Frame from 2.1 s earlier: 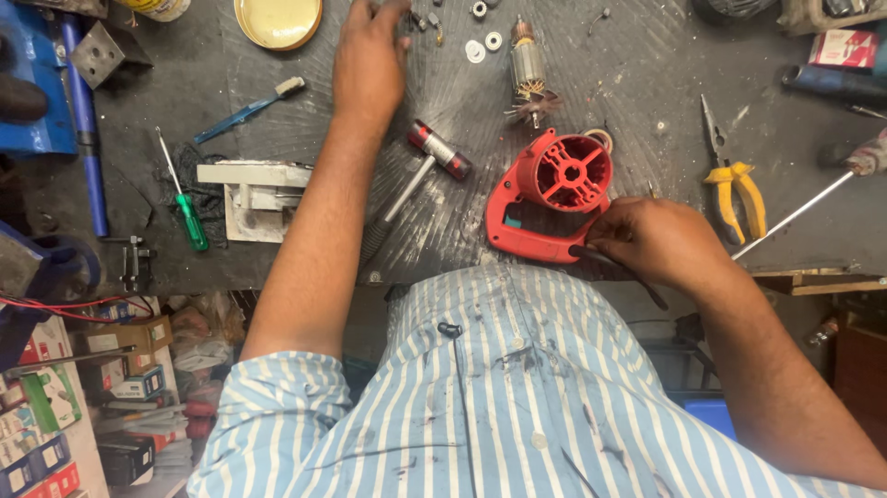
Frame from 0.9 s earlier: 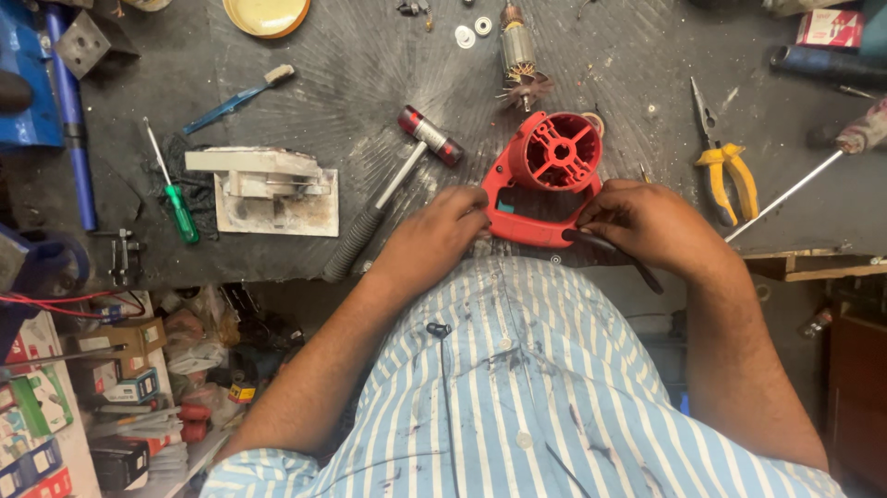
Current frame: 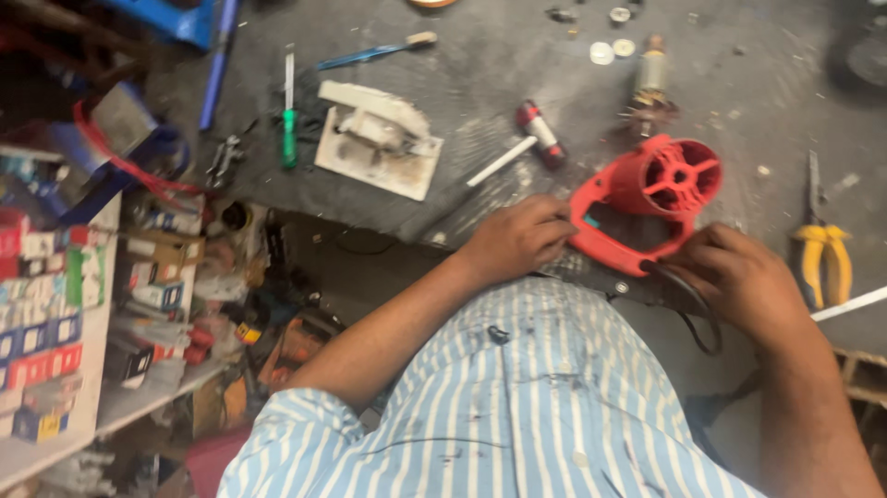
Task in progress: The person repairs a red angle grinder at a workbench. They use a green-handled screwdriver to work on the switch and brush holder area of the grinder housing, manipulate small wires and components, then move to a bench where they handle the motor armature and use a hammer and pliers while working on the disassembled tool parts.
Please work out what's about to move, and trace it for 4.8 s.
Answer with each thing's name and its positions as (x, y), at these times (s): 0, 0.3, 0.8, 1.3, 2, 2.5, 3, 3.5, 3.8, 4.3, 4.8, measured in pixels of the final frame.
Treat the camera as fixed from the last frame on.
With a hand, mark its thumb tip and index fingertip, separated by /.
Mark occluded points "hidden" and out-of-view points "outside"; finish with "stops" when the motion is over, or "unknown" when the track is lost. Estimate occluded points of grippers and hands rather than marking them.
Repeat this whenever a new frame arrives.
green-handled screwdriver: (290, 112) (290, 112) (289, 108) (240, 113) (527, 228) (545, 234) (555, 234) (564, 235) (571, 235) hidden hidden
left hand: (584, 243)/(589, 223) (592, 235)/(583, 217) (289, 93)/(269, 76) (258, 87)/(227, 90) (563, 241)/(557, 203) (586, 251)/(591, 217) (594, 277)/(628, 251) (615, 266)/(637, 235) (610, 248)/(619, 238) (635, 251)/(625, 258) (613, 217)/(612, 233)
right hand: (668, 273)/(671, 255) (663, 269)/(670, 252) (661, 267)/(665, 252) (663, 266)/(671, 250) (559, 242)/(583, 220) (562, 240)/(582, 220) (572, 244)/(581, 218) (561, 252)/(585, 222) (565, 248)/(582, 225) (573, 245)/(587, 224) (566, 247)/(582, 230)

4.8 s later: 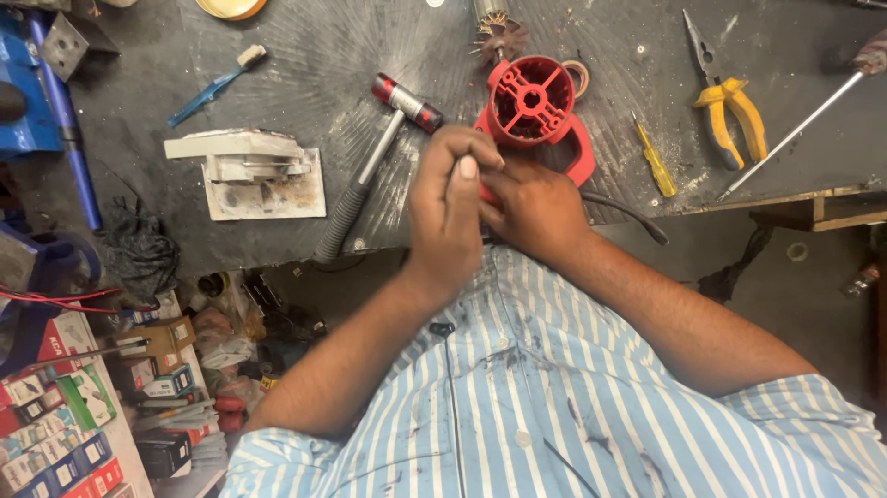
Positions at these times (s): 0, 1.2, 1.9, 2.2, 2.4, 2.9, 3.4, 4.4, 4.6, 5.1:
red plastic power tool housing with black cord: (529, 130) (528, 131) (506, 124) (506, 133) (523, 134) (529, 134) (513, 141) (520, 135) (520, 134) (510, 136)
green-handled screwdriver: hidden hidden hidden (631, 114) (696, 53) (670, 60) stops
long screwdriver with pink handle: (834, 97) (834, 97) (834, 97) (834, 97) (834, 97) (875, 80) (532, 117) (478, 159) (477, 167) (495, 167)
left hand: (467, 174)/(481, 187) (494, 206)/(498, 215) (492, 214)/(481, 225) (462, 195)/(498, 140) (486, 192)/(495, 181) (491, 181)/(496, 173) (471, 181)/(472, 162) (475, 191)/(471, 176) (470, 187)/(471, 176) (465, 183)/(471, 167)
right hand: (477, 207)/(485, 183) (472, 206)/(477, 165) (439, 184)/(446, 157) (561, 137)/(566, 133) (671, 71)/(685, 75) (875, 10)/(854, 20) (514, 152)/(499, 155) (492, 181)/(465, 175) (492, 184)/(461, 177) (495, 190)/(460, 179)

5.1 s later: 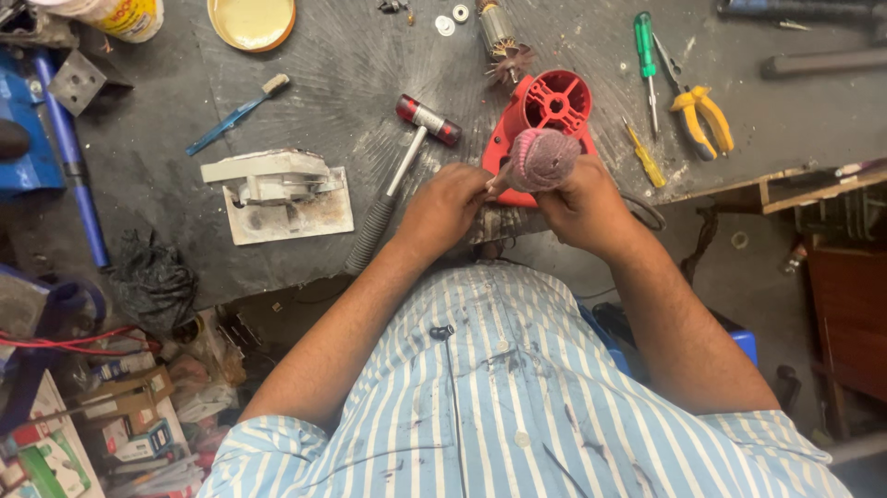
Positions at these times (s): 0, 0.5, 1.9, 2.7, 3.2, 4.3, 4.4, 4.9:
red plastic power tool housing with black cord: (545, 137) (541, 135) (557, 135) (557, 129) (557, 118) (558, 113) (561, 113) (542, 127)
left hand: (504, 182)/(510, 168) (510, 181)/(511, 168) (595, 206)/(569, 217) (606, 201)/(582, 218) (566, 196)/(555, 217) (574, 176)/(566, 192) (571, 191)/(558, 218) (566, 192)/(549, 218)
right hand: (532, 186)/(504, 178) (540, 191)/(507, 178) (496, 210)/(499, 175) (515, 209)/(511, 180) (527, 202)/(509, 167) (519, 200)/(493, 160) (521, 198)/(492, 147) (514, 125)/(516, 85)

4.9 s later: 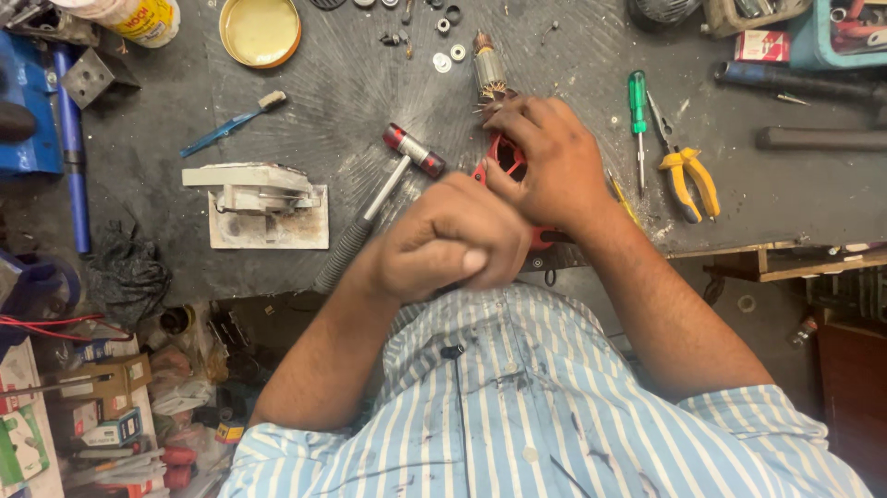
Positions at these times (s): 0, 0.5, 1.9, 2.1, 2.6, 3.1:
left hand: (490, 245)/(480, 267) (491, 246)/(499, 257) (499, 230)/(505, 245) (523, 238)/(514, 261) (519, 228)/(506, 245) (502, 246)/(495, 271)

